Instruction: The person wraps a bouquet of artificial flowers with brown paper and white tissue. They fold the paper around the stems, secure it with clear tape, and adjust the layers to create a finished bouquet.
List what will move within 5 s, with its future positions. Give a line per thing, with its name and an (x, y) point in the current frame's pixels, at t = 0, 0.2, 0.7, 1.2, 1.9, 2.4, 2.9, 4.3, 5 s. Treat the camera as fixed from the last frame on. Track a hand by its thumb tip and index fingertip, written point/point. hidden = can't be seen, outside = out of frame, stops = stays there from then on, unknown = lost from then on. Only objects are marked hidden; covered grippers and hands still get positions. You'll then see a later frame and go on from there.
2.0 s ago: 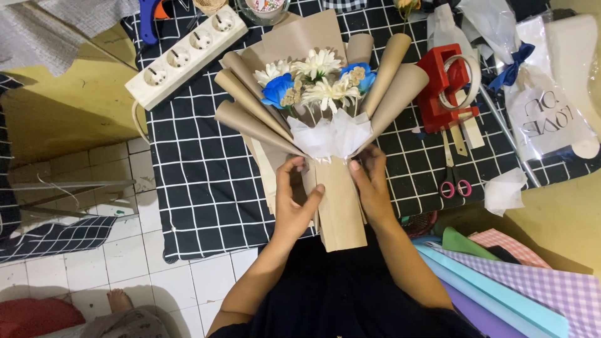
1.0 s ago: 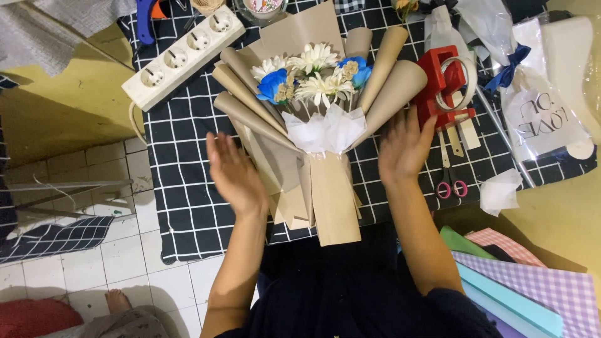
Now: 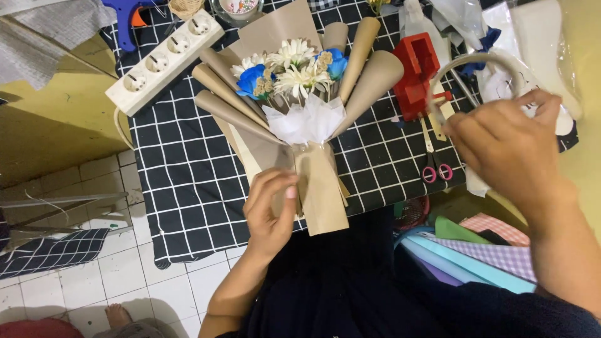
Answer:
flower bouquet wrapped in brown paper: (303, 113) (303, 113) (303, 113) (303, 113) (303, 113) (303, 113) (303, 113) (270, 98) (246, 97)
roll of clear tape: (472, 91) (416, 134) (357, 165) (344, 200) (353, 139) (351, 137) (353, 140) (335, 150) (320, 148)
left hand: (290, 187)/(296, 177) (335, 184)/(333, 158) (322, 193)/(316, 174) (308, 212)/(309, 210) (270, 158)/(275, 159) (284, 153)/(271, 151) (296, 170)/(293, 169) (268, 150)/(262, 122) (252, 141)/(267, 109)
right hand: (443, 119)/(461, 132) (401, 176)/(407, 173) (341, 198)/(352, 199) (329, 229)/(327, 225) (341, 147)/(334, 148) (338, 147)/(333, 148) (338, 149)/(333, 148) (329, 155)/(315, 146) (320, 160)/(309, 138)

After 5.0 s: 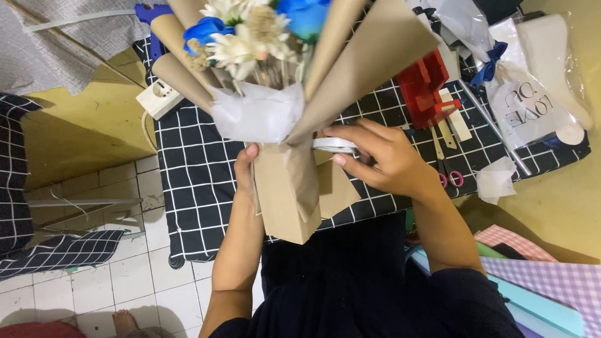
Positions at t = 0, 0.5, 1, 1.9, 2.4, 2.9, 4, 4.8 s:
flower bouquet wrapped in brown paper: (268, 99) (268, 101) (239, 106) (258, 101) (251, 98) (256, 100) (260, 101) (245, 95)
roll of clear tape: (336, 146) (335, 147) (303, 156) (296, 168) (291, 168) (306, 158) (328, 132) (329, 121)
brown wrapping paper sheet: hidden hidden (312, 108) (320, 121) (332, 100) (352, 114) stops
left hand: (272, 139)/(285, 111) (267, 134)/(282, 113) (244, 152)/(259, 135) (230, 159)/(248, 147) (226, 160)/(243, 151) (226, 160)/(242, 154) (225, 162)/(240, 165) (235, 144)/(248, 154)
right hand: (336, 156)/(326, 135) (339, 155)/(326, 138) (318, 165)/(314, 156) (304, 129)/(319, 91) (364, 74)/(351, 63) (305, 202)/(314, 164) (329, 144)/(310, 143) (320, 148)/(301, 142)

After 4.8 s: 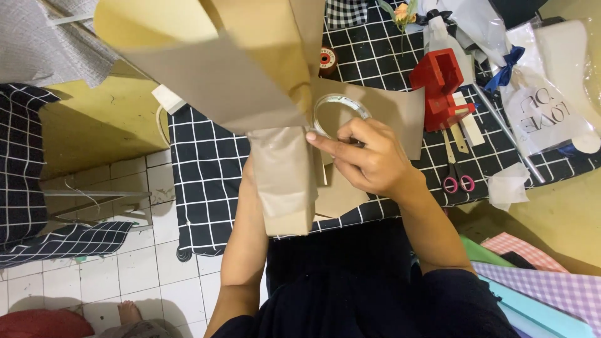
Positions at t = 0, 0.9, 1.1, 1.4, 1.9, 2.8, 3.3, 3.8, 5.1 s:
flower bouquet wrapped in brown paper: (258, 94) (256, 107) (256, 110) (257, 113) (266, 107) (275, 104) (277, 106) (270, 104) (266, 110)
roll of clear tape: (342, 121) (335, 136) (337, 130) (334, 134) (333, 133) (351, 120) (344, 121) (350, 126) (342, 139)
left hand: (246, 141)/(259, 152) (287, 148)/(282, 140) (288, 153)/(282, 142) (290, 150)/(283, 135) (304, 152)/(283, 127) (278, 142)/(270, 123) (293, 155)/(281, 131) (271, 145)/(265, 124) (289, 159)/(288, 134)
right hand: (332, 148)/(313, 141) (318, 160)/(303, 153) (319, 158)/(304, 150) (313, 165)/(297, 154) (307, 163)/(295, 151) (341, 138)/(327, 133) (324, 141)/(316, 136) (355, 137)/(339, 136) (346, 149)/(333, 148)

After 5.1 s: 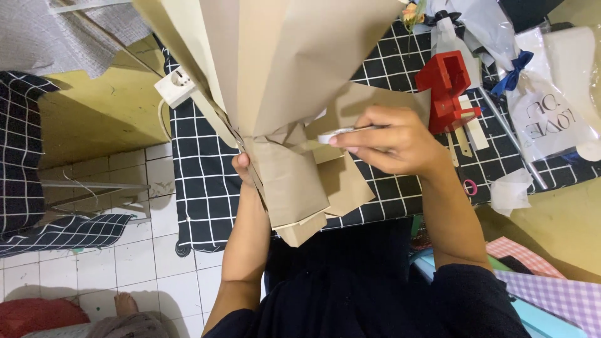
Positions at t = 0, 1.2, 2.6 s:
flower bouquet wrapped in brown paper: (268, 103) (300, 106) (267, 128)
roll of clear tape: (346, 135) (340, 148) (290, 158)
left hand: (290, 154)/(289, 129) (307, 147)/(312, 144) (280, 187)/(268, 168)
right hand: (349, 146)/(335, 144) (308, 165)/(309, 165) (281, 162)/(279, 155)

